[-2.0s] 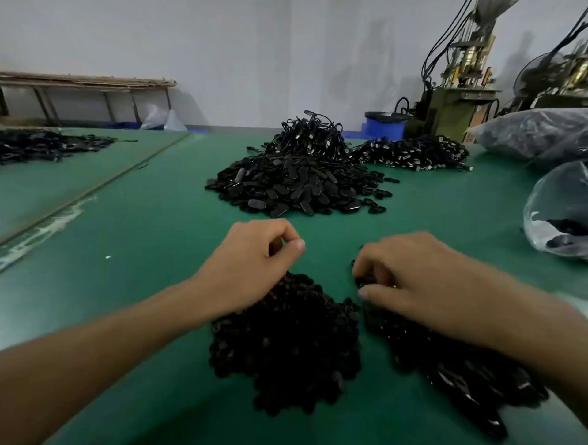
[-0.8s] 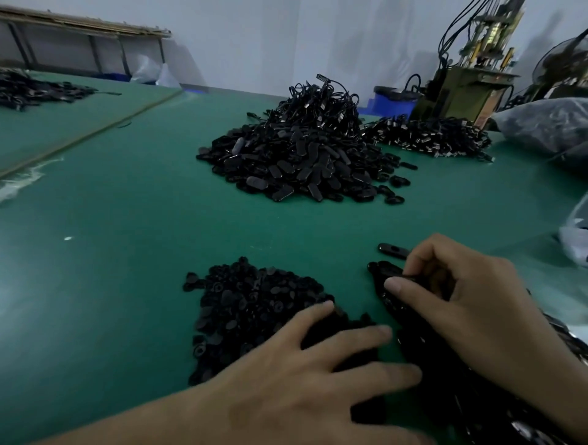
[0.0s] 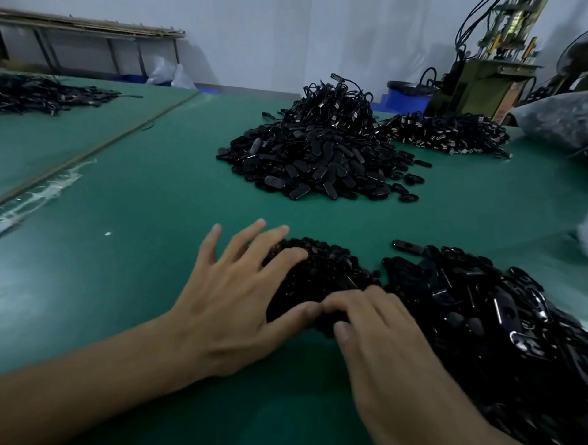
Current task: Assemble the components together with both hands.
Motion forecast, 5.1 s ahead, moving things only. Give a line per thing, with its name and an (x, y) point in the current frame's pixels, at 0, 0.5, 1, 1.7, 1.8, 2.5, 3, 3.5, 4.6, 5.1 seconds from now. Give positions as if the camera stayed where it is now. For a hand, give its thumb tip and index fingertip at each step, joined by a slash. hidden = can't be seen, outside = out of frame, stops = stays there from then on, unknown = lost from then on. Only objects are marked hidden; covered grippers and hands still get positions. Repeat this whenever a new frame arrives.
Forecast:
pile of small black round buttons: (312, 280) (315, 286) (307, 293) stops
black oval plastic shell: hidden hidden (305, 241) (288, 230) (287, 228) (288, 228) (299, 233) (307, 237) stops
left hand: (319, 297)/(306, 251) (332, 232)/(322, 224) (319, 250)/(323, 228) (286, 229)/(286, 221) (282, 229)/(285, 219) (281, 233)/(286, 221) (294, 240)/(295, 225) (302, 244)/(302, 230) (309, 253)/(315, 224) (296, 229)/(296, 232)
right hand: (333, 328)/(307, 314) (330, 246)/(317, 245) (319, 246)/(312, 239) (308, 280)/(305, 275) (310, 276)/(307, 269) (314, 271)/(313, 270) (308, 271)/(321, 268) (310, 265)/(314, 252) (324, 248)/(321, 238) (313, 246)/(316, 243)

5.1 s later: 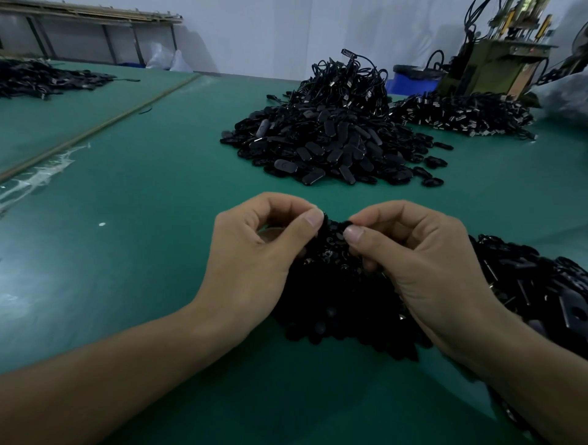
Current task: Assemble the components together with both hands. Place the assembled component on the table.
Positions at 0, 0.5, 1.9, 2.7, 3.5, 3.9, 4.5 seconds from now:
black oval plastic shell: (333, 228) (330, 224) (322, 229) (331, 237) (251, 187) (253, 211) hidden
black oval plastic shell: (440, 234) (440, 234) (440, 234) (440, 234) (440, 234) (440, 234) (426, 218)
left hand: (319, 215)/(320, 218) (319, 221)/(308, 212) (340, 236)/(329, 219) (343, 249)/(337, 232) (249, 187)/(252, 170) (253, 206)/(245, 193) (339, 221)/(342, 210)
right hand: (342, 235)/(347, 231) (340, 235)/(349, 233) (336, 237)/(336, 228) (339, 246)/(342, 239) (439, 228)/(425, 222) (437, 234)/(423, 224) (408, 211)/(414, 216)

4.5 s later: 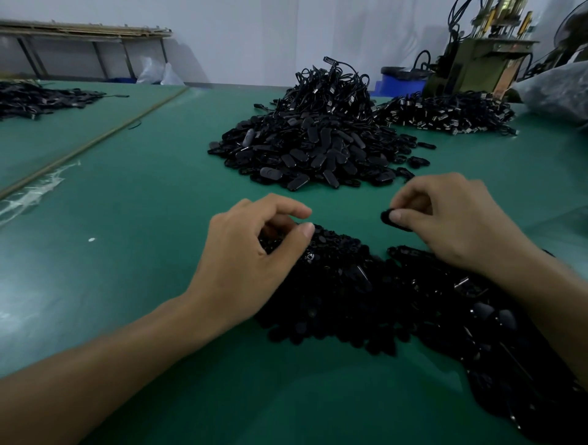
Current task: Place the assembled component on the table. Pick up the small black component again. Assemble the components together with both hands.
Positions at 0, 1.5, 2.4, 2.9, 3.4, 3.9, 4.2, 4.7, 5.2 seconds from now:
black oval plastic shell: (395, 218) (292, 218) (298, 222) (297, 224) (303, 230) (308, 225) (307, 222) (300, 217) (301, 224)
left hand: (314, 226)/(316, 215) (288, 212)/(285, 203) (292, 225)/(292, 209) (290, 226)/(291, 208) (303, 233)/(304, 219) (305, 233)/(305, 216) (306, 239)/(312, 204) (300, 227)/(286, 227) (305, 229)/(305, 215)
right hand: (385, 212)/(390, 216) (307, 264)/(318, 267) (307, 282)/(317, 276) (309, 261)/(310, 255) (312, 230)/(313, 226) (321, 225)/(324, 222) (320, 225)/(323, 219) (317, 226)/(322, 220) (314, 229)/(318, 223)

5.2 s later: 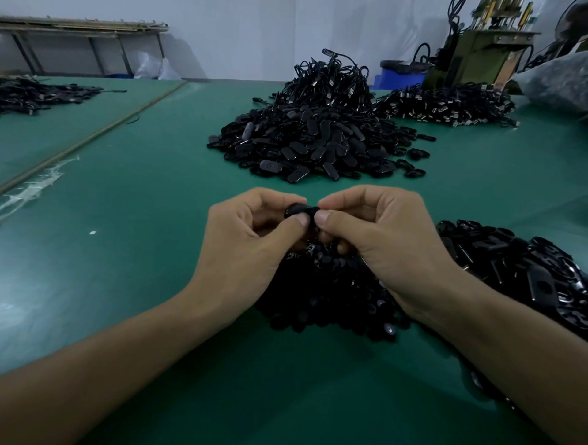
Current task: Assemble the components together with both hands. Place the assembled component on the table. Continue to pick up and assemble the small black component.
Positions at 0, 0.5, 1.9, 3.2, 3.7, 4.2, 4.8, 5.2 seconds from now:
black oval plastic shell: (302, 213) (307, 208) (322, 206) (321, 216) (257, 201) (264, 214) hidden hidden
black oval plastic shell: hidden hidden hidden hidden (359, 264) (339, 222) (318, 208) (326, 206)
left hand: (306, 219)/(306, 204) (311, 212)/(314, 201) (322, 217)/(325, 202) (322, 223)/(320, 219) (257, 191)/(259, 193) (270, 175)/(272, 179) (320, 212)/(319, 191) (313, 204)/(313, 195)
right hand: (314, 218)/(318, 213) (316, 216)/(316, 209) (328, 211)/(333, 206) (330, 221)/(333, 218) (337, 261)/(351, 249) (328, 215)/(338, 232) (331, 216)/(327, 200) (337, 213)/(337, 200)

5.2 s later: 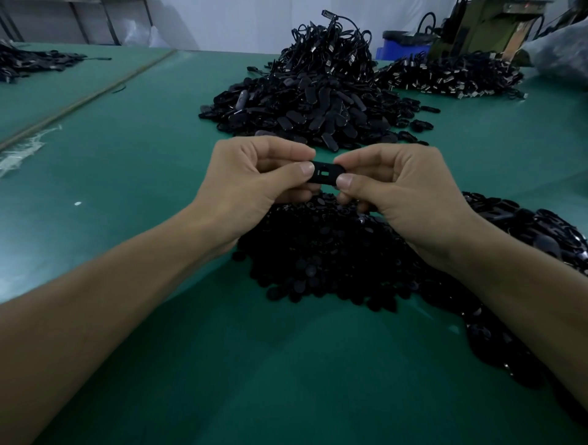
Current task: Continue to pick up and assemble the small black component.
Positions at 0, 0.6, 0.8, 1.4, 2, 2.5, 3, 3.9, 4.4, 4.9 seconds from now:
black oval plastic shell: (324, 173) (296, 164) (297, 165) (303, 170) (305, 175) (318, 177) (321, 182) (321, 179) (317, 178) (322, 182)
small black round button: hidden hidden hidden (317, 206) (333, 186) (326, 184) hidden hidden hidden hidden
left hand: (311, 171)/(311, 161) (285, 163)/(289, 151) (286, 165)/(291, 152) (293, 169)/(297, 157) (299, 176)/(298, 164) (314, 187)/(317, 173) (324, 192)/(325, 175) (323, 190)/(329, 170) (319, 185)/(317, 162) (323, 191)/(320, 167)
right hand: (337, 182)/(337, 167) (316, 224)/(320, 220) (316, 224)/(321, 225) (310, 206)/(322, 211) (331, 189)/(320, 183) (332, 186)/(332, 181) (332, 183)/(331, 180) (331, 182)/(329, 176) (326, 180)/(324, 163) (329, 184)/(335, 179)

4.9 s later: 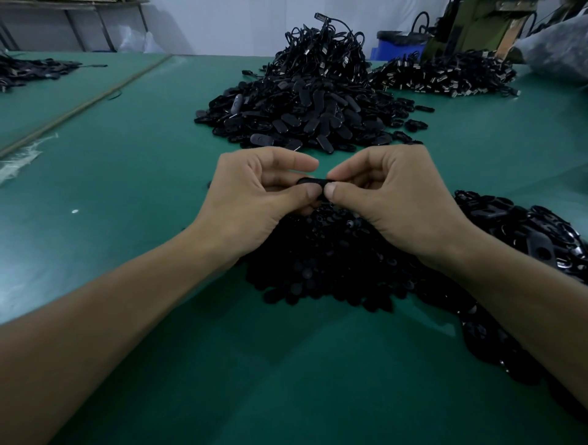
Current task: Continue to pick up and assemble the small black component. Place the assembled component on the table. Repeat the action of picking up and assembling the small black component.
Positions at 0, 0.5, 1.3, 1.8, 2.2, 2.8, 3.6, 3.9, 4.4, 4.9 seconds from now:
black oval plastic shell: (316, 184) (310, 186) (234, 166) (235, 177) (246, 177) hidden hidden hidden hidden hidden
black oval plastic shell: hidden hidden hidden (381, 214) (380, 201) (317, 173) (295, 165) (294, 165) (297, 173) (313, 180)
left hand: (318, 194)/(315, 170) (310, 194)/(307, 175) (246, 165)/(235, 152) (240, 170)/(230, 162) (243, 164)/(239, 157) (312, 156)/(325, 176) (284, 164)/(288, 152) (283, 167)/(286, 158) (288, 174)/(293, 164) (308, 188)/(310, 177)
right hand: (323, 186)/(329, 181) (323, 187)/(321, 182) (416, 213)/(395, 198) (385, 205)/(373, 188) (366, 196)/(369, 182) (319, 181)/(323, 165) (317, 223)/(317, 214) (315, 221)/(323, 217) (335, 178)/(333, 190) (320, 179)/(328, 187)

